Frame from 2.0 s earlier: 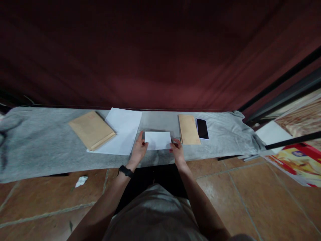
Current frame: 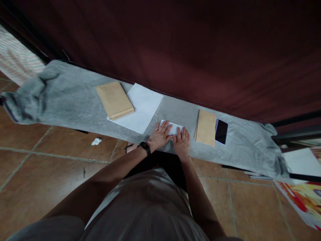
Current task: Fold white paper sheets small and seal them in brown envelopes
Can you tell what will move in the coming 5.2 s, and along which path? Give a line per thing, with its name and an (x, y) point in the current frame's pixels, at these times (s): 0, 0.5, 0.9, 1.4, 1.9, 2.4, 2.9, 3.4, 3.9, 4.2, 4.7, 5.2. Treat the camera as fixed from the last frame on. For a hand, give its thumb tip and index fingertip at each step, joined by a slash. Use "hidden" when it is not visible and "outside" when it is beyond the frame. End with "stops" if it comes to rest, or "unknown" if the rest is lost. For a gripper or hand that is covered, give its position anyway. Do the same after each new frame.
folded white paper: (172, 130) (171, 130) (172, 131) (171, 131) (171, 131) (172, 131) (172, 127) (172, 130) (170, 130) (172, 130) (179, 125) (174, 132)
left hand: (171, 137)/(171, 126) (169, 136)/(168, 124) (167, 135)/(165, 123) (167, 135)/(165, 123) (168, 147)/(171, 136) (160, 147)/(161, 135) (171, 137)/(173, 128) (165, 133)/(165, 123) unknown
right hand: (174, 137)/(178, 129) (175, 137)/(180, 129) (179, 137)/(184, 130) (174, 143)/(179, 134) (171, 145)/(173, 135) (174, 149)/(178, 139) (172, 135)/(174, 127) unknown

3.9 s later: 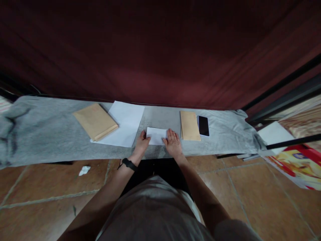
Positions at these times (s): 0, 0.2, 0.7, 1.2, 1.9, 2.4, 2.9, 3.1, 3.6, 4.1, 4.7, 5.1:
folded white paper: (157, 137) (158, 136) (162, 129) (161, 137) (159, 137) (160, 137) (160, 137) (161, 137) (161, 138) (160, 134) (161, 136) (159, 137)
right hand: (164, 139)/(167, 131) (162, 142)/(165, 132) (168, 134)/(163, 132) (173, 141)/(175, 133) (160, 142)/(162, 134) (162, 143)/(164, 134) (162, 150)/(162, 140) (164, 152)/(164, 142) (167, 152)/(169, 142) (162, 139)/(162, 132) (163, 141)/(164, 132) (163, 141)/(167, 132)

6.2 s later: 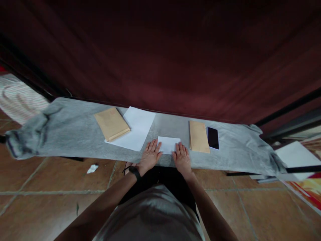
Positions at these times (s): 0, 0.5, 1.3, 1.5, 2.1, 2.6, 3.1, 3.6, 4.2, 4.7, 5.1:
left hand: (161, 153)/(161, 144) (160, 154)/(161, 145) (161, 146)/(163, 146) (160, 136)/(159, 138) (160, 144)/(160, 135) (172, 146)/(171, 138) (166, 148)/(163, 137) (165, 149)/(162, 139) (161, 149)/(159, 140) (167, 148)/(166, 139) (165, 148)/(163, 139)
right hand: (174, 153)/(177, 145) (170, 155)/(172, 146) (178, 148)/(177, 146) (180, 140)/(181, 144) (179, 140)/(181, 135) (170, 149)/(169, 139) (172, 149)/(174, 140) (168, 148)/(170, 140) (170, 150)/(174, 141) (171, 149)/(175, 140) (174, 141)/(174, 135)

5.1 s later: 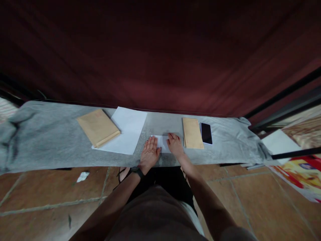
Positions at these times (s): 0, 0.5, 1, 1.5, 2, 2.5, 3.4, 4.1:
folded white paper: (162, 143) (161, 131) (164, 145) (162, 146) (162, 146) (162, 147) (160, 149) (165, 147)
brown envelope: (98, 127) (98, 127) (98, 127) (98, 127) (98, 127) (98, 127) (128, 138) (138, 148)
left hand: (159, 149)/(156, 139) (150, 146)/(144, 135) (160, 150)/(160, 142) (158, 151)/(155, 141) (136, 147)/(133, 137) (103, 146)/(107, 141) (142, 154)/(145, 152) (153, 169)/(153, 148)
right hand: (168, 141)/(167, 135) (172, 131)/(168, 131) (170, 153)/(166, 150) (163, 148)/(166, 139) (167, 150)/(171, 140) (166, 150)/(171, 140) (160, 150)/(160, 144) (159, 153)/(157, 150)

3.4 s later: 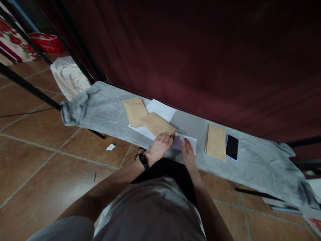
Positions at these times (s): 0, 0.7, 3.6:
folded white paper: (184, 143) (191, 142) (191, 142)
brown envelope: (157, 125) (163, 137) (169, 148)
left hand: (168, 142)/(170, 141) (172, 159)/(178, 140) (165, 153)/(179, 144)
right hand: (183, 144)/(182, 140) (181, 147)/(178, 144) (182, 155)/(181, 153)

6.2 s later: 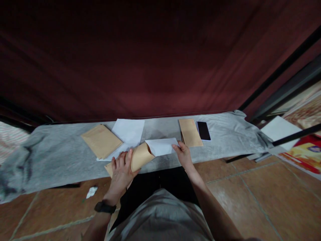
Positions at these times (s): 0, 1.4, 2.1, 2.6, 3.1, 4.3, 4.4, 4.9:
brown envelope: (132, 160) (150, 155) (155, 143) (161, 137) (160, 138) stops
left hand: (136, 167)/(131, 150) (151, 164)/(148, 146) (153, 155)/(140, 140) (165, 154)/(162, 150) (154, 154)/(152, 144) (158, 146)/(161, 141) (161, 141)/(162, 134) (164, 132)/(166, 126)
right hand: (173, 145)/(173, 148) (167, 151)/(166, 151) (172, 148)/(172, 147) (170, 149)/(171, 148) (170, 153)/(167, 145) (167, 153)/(164, 149) stops

